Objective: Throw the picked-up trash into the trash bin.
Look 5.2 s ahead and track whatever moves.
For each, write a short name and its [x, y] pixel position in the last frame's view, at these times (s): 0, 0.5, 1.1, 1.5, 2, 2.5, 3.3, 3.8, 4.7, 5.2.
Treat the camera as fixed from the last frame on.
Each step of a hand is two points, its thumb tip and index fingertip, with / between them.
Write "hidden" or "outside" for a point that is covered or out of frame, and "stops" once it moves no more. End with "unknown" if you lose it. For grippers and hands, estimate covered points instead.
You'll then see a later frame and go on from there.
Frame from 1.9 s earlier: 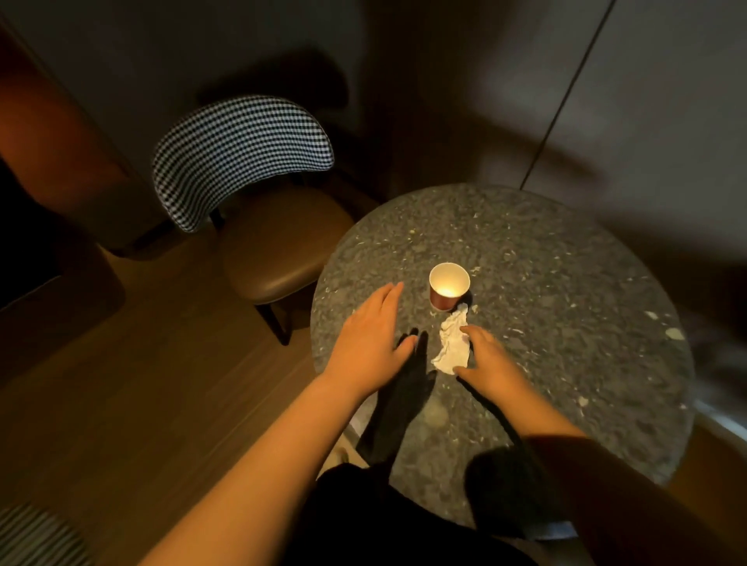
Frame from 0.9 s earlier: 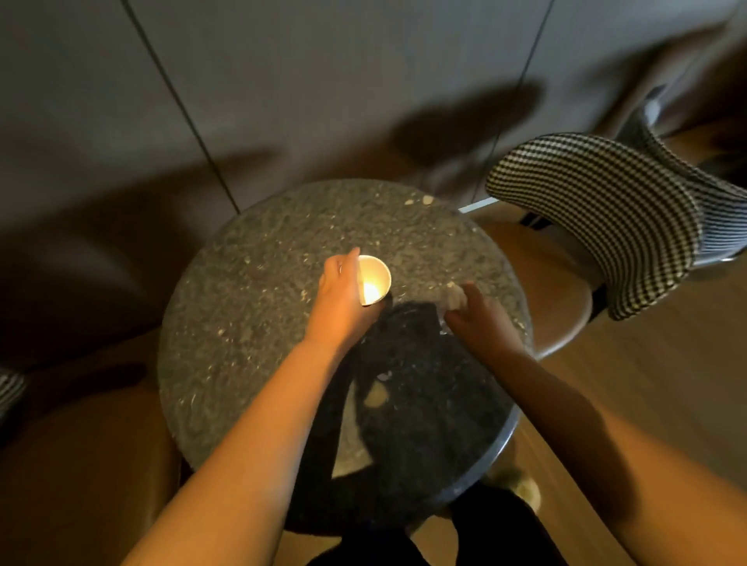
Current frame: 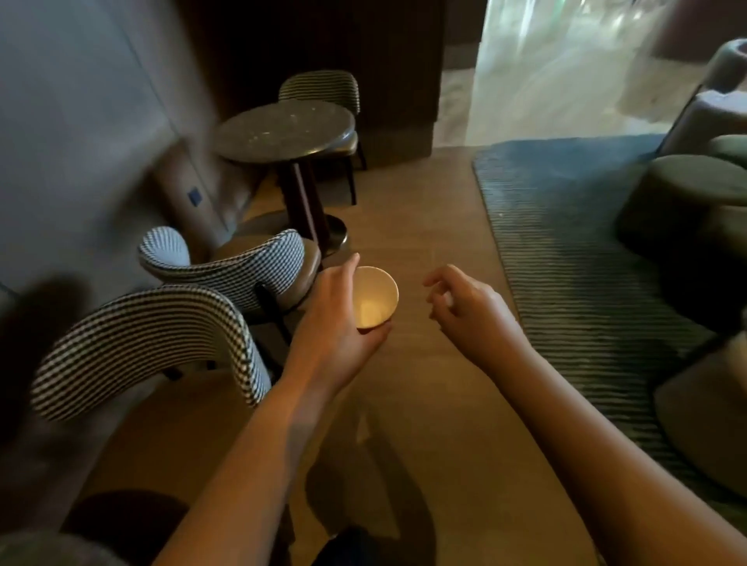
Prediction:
red paper cup: [372, 298] [447, 174] [498, 115] [528, 77] [547, 44] [588, 25] outside outside outside outside
crumpled white tissue: [448, 300] [518, 185] [547, 134] [566, 96] [578, 55] [617, 43] [630, 8] outside outside outside
left hand: [399, 319]/[360, 246] [458, 193]/[446, 145] [501, 131]/[503, 103] [530, 91]/[533, 68] [548, 55]/[549, 38] [589, 35]/[589, 22] outside outside outside outside
right hand: [434, 295]/[424, 287] [494, 180]/[504, 188] [532, 131]/[538, 137] [555, 91]/[560, 97] [570, 52]/[573, 54] [610, 39]/[612, 44] [625, 3]/[627, 8] outside outside outside

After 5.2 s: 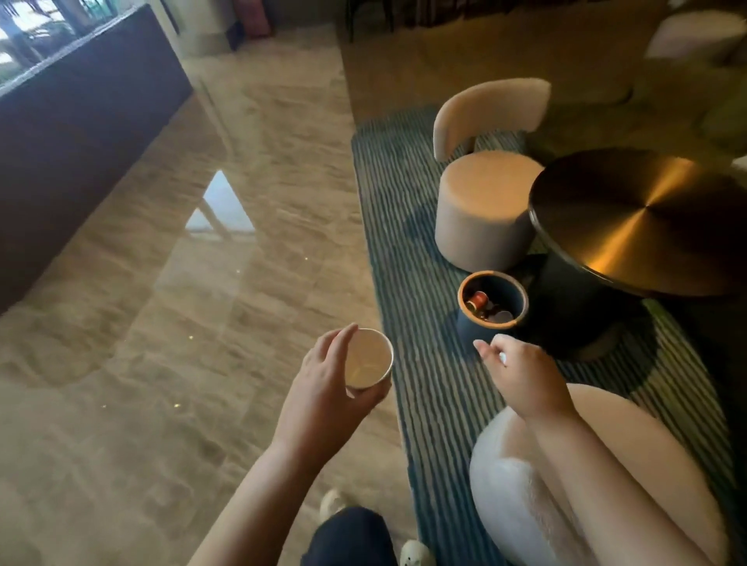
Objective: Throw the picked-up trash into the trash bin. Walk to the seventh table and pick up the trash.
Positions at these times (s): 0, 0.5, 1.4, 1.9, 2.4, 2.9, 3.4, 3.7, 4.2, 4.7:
red paper cup: [366, 359] [457, 194] [493, 239] [497, 240] [497, 240] hidden hidden hidden hidden hidden
crumpled white tissue: [503, 357] [522, 250] [503, 260] hidden hidden hidden hidden hidden hidden hidden
left hand: [394, 380]/[358, 319] [467, 210]/[460, 180] [497, 244]/[486, 227] [503, 195]/[497, 177] [584, 33]/[592, 13] outside unknown
right hand: [477, 343]/[496, 369] [510, 254]/[516, 242] [518, 255]/[521, 266] [523, 201]/[531, 200] [608, 58]/[640, 43] outside unknown

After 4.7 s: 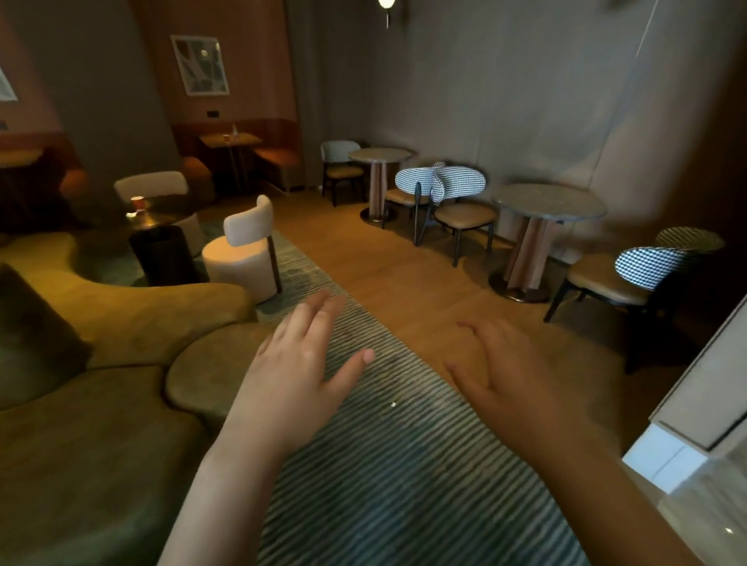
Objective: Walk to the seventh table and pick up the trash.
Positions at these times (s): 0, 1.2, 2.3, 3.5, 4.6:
left hand: [371, 348]/[346, 282] [361, 171]/[343, 164] [296, 142]/[284, 138] [237, 137]/[226, 134] [156, 192]/[148, 191]
right hand: [440, 358]/[445, 316] [367, 170]/[364, 161] [305, 141]/[302, 136] [244, 131]/[240, 127] [154, 179]/[141, 174]

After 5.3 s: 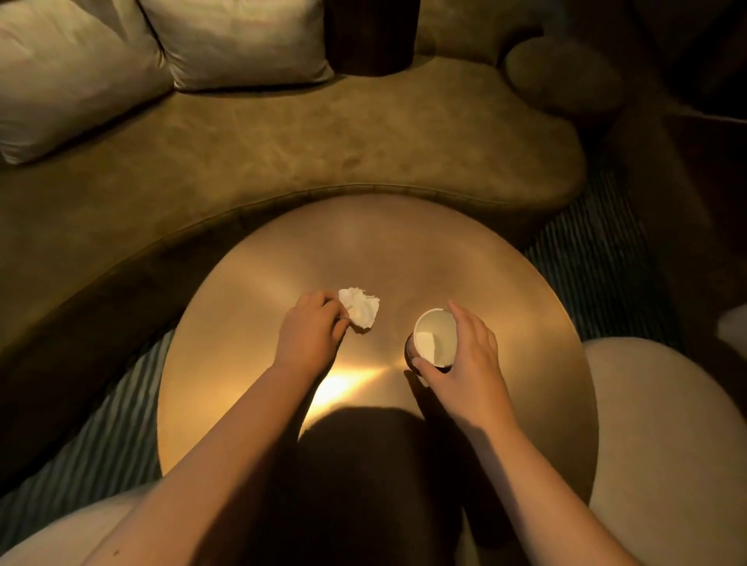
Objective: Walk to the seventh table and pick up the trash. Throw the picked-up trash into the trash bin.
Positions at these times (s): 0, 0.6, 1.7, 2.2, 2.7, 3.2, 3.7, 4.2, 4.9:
red paper cup: [434, 341] outside hidden hidden hidden hidden hidden hidden hidden
crumpled white tissue: [358, 307] [262, 478] hidden hidden hidden hidden hidden hidden hidden
left hand: [345, 317]/[342, 316] [256, 528]/[250, 464] unknown
right hand: [412, 356]/[448, 298] outside/[528, 511] unknown

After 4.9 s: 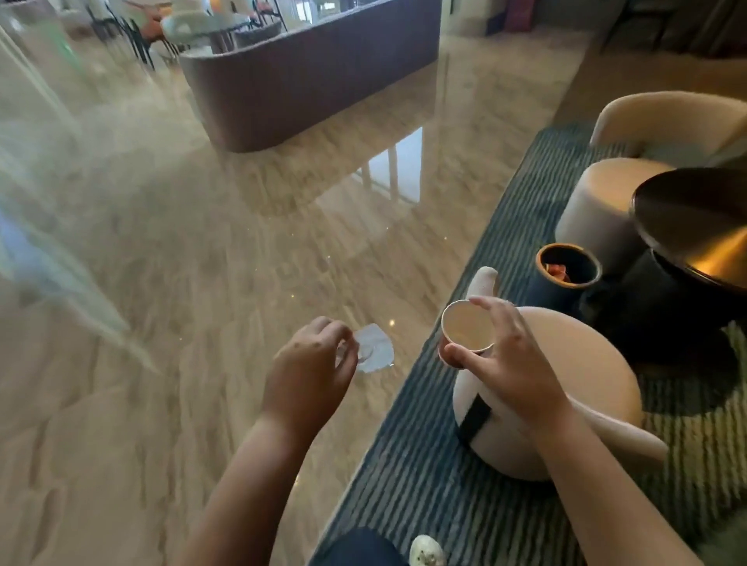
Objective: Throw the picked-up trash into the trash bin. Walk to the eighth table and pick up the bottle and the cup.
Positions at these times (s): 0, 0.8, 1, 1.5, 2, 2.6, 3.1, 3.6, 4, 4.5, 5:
red paper cup: [467, 330] [508, 172] [535, 166] [582, 155] [589, 186] [595, 190] hidden hidden hidden hidden hidden
crumpled white tissue: [371, 348] [446, 139] [480, 127] [553, 131] [578, 169] hidden hidden hidden hidden hidden hidden
left hand: [351, 345]/[348, 353] [438, 139]/[436, 139] [475, 125]/[470, 128] [551, 128]/[546, 128] [572, 166]/[571, 166] [590, 181]/[598, 181] [681, 44]/[715, 36] [560, 72]/[617, 57] [563, 138]/[672, 135] unknown
right hand: [445, 348]/[468, 297] [497, 175]/[521, 159] [523, 167]/[553, 155] [570, 154]/[601, 149] [587, 180]/[610, 188] [592, 192]/[617, 195] [678, 57]/[723, 45] [531, 84]/[564, 72] [472, 130]/[497, 158] unknown

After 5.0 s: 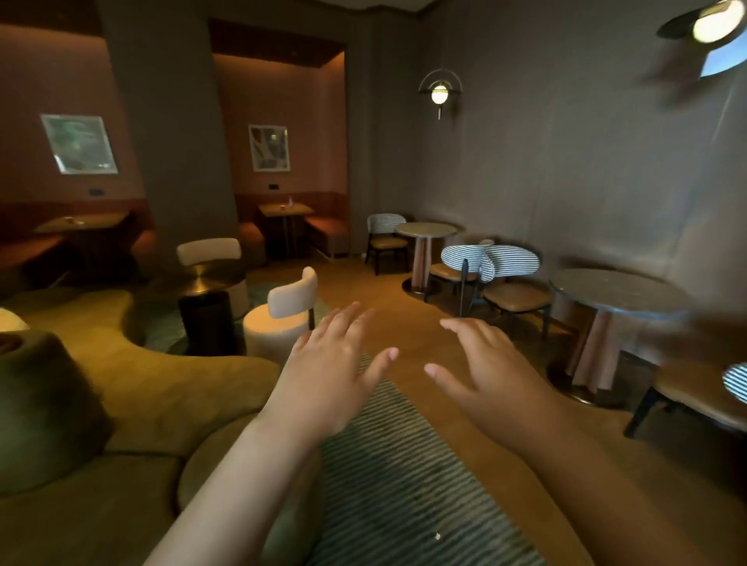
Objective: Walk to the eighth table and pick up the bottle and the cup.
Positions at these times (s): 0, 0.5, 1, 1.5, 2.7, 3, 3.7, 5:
left hand: [398, 347]/[377, 298] [407, 250]/[396, 234] [419, 207]/[412, 193] [389, 206]/[382, 197] [349, 199]/[344, 195] [337, 201]/[331, 198] [321, 195]/[315, 192] [293, 196]/[287, 193]
right hand: [424, 363]/[433, 312] [419, 248]/[420, 231] [420, 208]/[418, 198] [396, 204]/[395, 198] [360, 197]/[362, 193] [348, 198]/[349, 195] [333, 199]/[335, 197] [300, 193]/[302, 190]

